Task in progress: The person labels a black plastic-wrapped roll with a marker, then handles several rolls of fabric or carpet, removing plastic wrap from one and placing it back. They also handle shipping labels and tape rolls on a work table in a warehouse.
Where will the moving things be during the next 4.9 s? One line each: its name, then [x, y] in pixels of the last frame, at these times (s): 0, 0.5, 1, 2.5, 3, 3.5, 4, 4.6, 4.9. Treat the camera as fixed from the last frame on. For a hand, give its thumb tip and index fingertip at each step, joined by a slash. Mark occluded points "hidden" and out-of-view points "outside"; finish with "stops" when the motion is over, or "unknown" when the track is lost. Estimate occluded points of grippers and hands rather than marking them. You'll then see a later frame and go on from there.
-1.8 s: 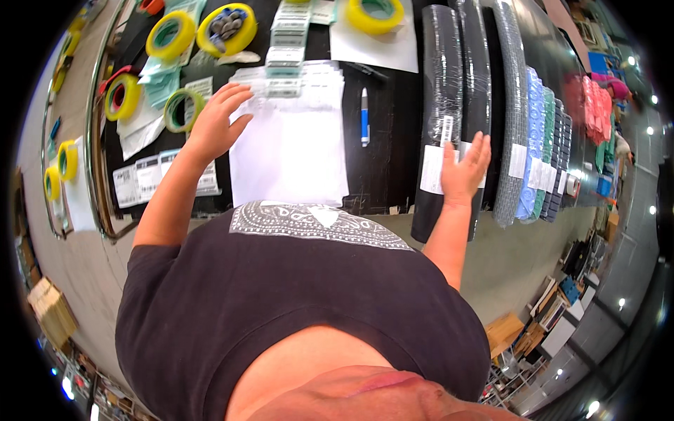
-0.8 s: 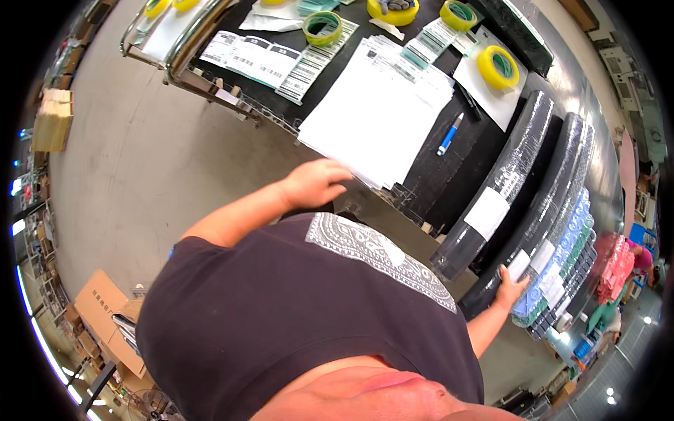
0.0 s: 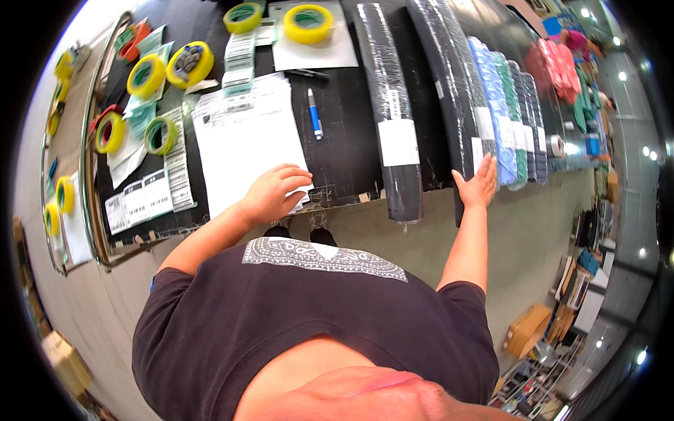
left hand: [300, 195]/[306, 185] [400, 210]/[413, 204] [402, 215]/[399, 207] [562, 208]/[561, 207] [557, 194]/[555, 192] [585, 201]/[584, 200] [573, 188]/[572, 186] [583, 172]/[582, 170] [579, 158]/[578, 155]
right hand: [454, 172]/[489, 152] [449, 206]/[480, 185] [475, 257]/[487, 248] [540, 264]/[537, 265] [566, 246]/[564, 246] [569, 237]/[568, 237] [586, 212]/[585, 212] [581, 202]/[579, 203] [579, 191]/[577, 192]

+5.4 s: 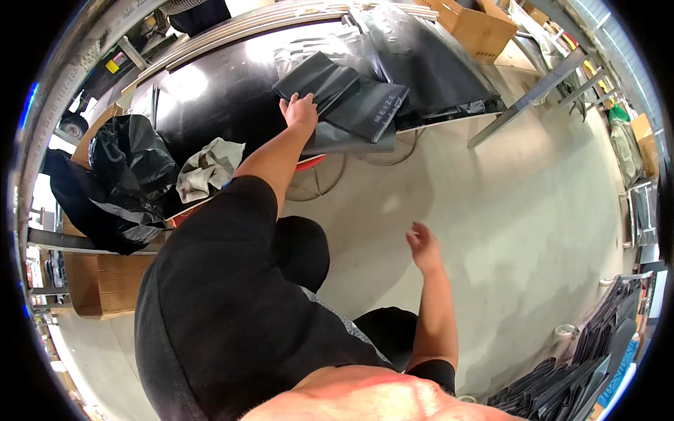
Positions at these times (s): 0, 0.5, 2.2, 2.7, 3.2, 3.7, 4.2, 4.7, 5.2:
left hand: [316, 105]/[310, 98] [337, 134]/[343, 127] [518, 389]/[527, 217] unknown
right hand: [408, 235]/[414, 224] [362, 129]/[356, 136] unknown

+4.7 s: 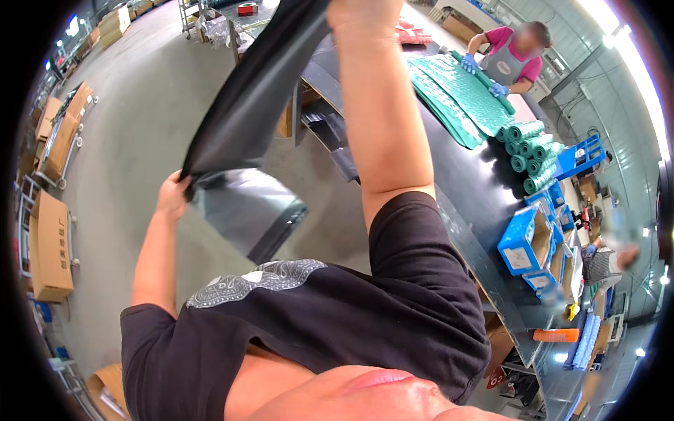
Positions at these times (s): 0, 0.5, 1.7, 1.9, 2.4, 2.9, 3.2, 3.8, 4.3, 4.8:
long dark grey plastic mailing bag: [237, 126] [180, 50] [173, 8] [176, 4] outside outside outside outside stops
left hand: [189, 178]/[193, 168] [140, 105]/[142, 102] [153, 22]/[154, 22] [161, 14]/[161, 15] [176, 3]/[176, 2] outside outside outside outside outside

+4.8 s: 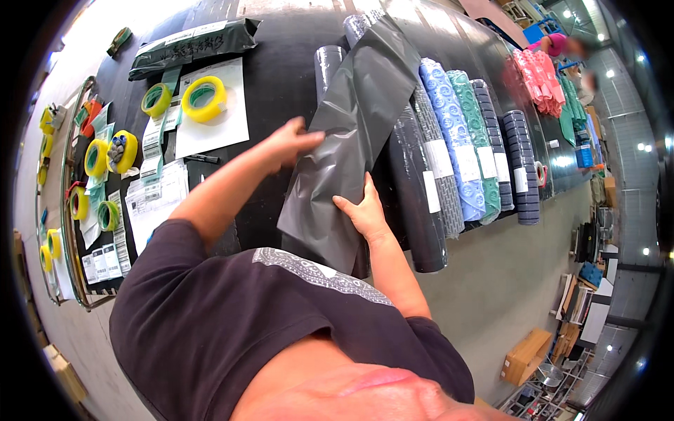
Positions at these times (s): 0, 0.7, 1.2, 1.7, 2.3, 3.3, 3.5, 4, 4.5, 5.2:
black plastic-wrapped roll with white label and barcode: [329, 67] [361, 198] [377, 182] [376, 258] [383, 310] [368, 315] [363, 310] [337, 209] [307, 187] hidden
long dark grey plastic mailing bag: [342, 147] [323, 140] [326, 159] [307, 176] [308, 176] [328, 190] [317, 163] [316, 80] [304, 71] [318, 167]
left hand: [323, 138]/[313, 130] [296, 8]/[299, 4] [321, 158]/[318, 124] [294, 178]/[295, 152] [304, 215]/[306, 210] [314, 235]/[313, 214] [315, 243]/[312, 235] [304, 160]/[307, 154] [287, 160]/[284, 155] [296, 295]/[294, 292]
right hand: [335, 200]/[368, 174] [330, 240]/[375, 205] [362, 247]/[370, 216] [395, 339]/[375, 314] [381, 385]/[394, 346] [379, 384]/[386, 355] [375, 383]/[384, 352] [327, 267]/[369, 230] [336, 157]/[344, 141] [346, 290]/[342, 282]

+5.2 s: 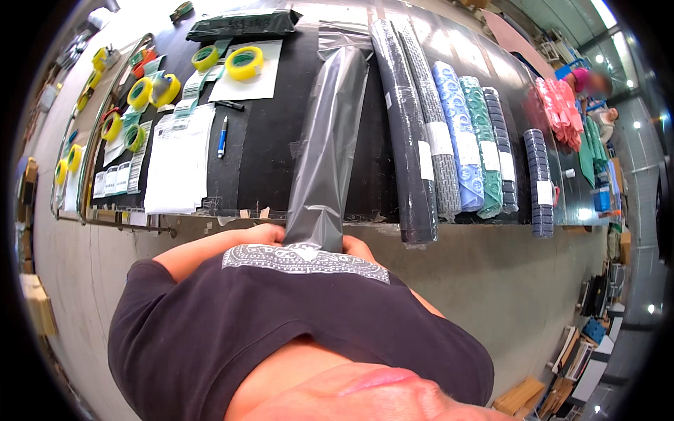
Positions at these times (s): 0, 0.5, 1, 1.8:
long dark grey plastic mailing bag: [332, 132] [336, 122] [341, 106] [325, 145]
left hand: [281, 249]/[280, 247] [279, 246]/[281, 243] [324, 144]/[326, 154] [301, 190]/[300, 197]
right hand: [331, 254]/[329, 246] [359, 247]/[360, 240] [329, 147]/[326, 150] [347, 203]/[346, 210]

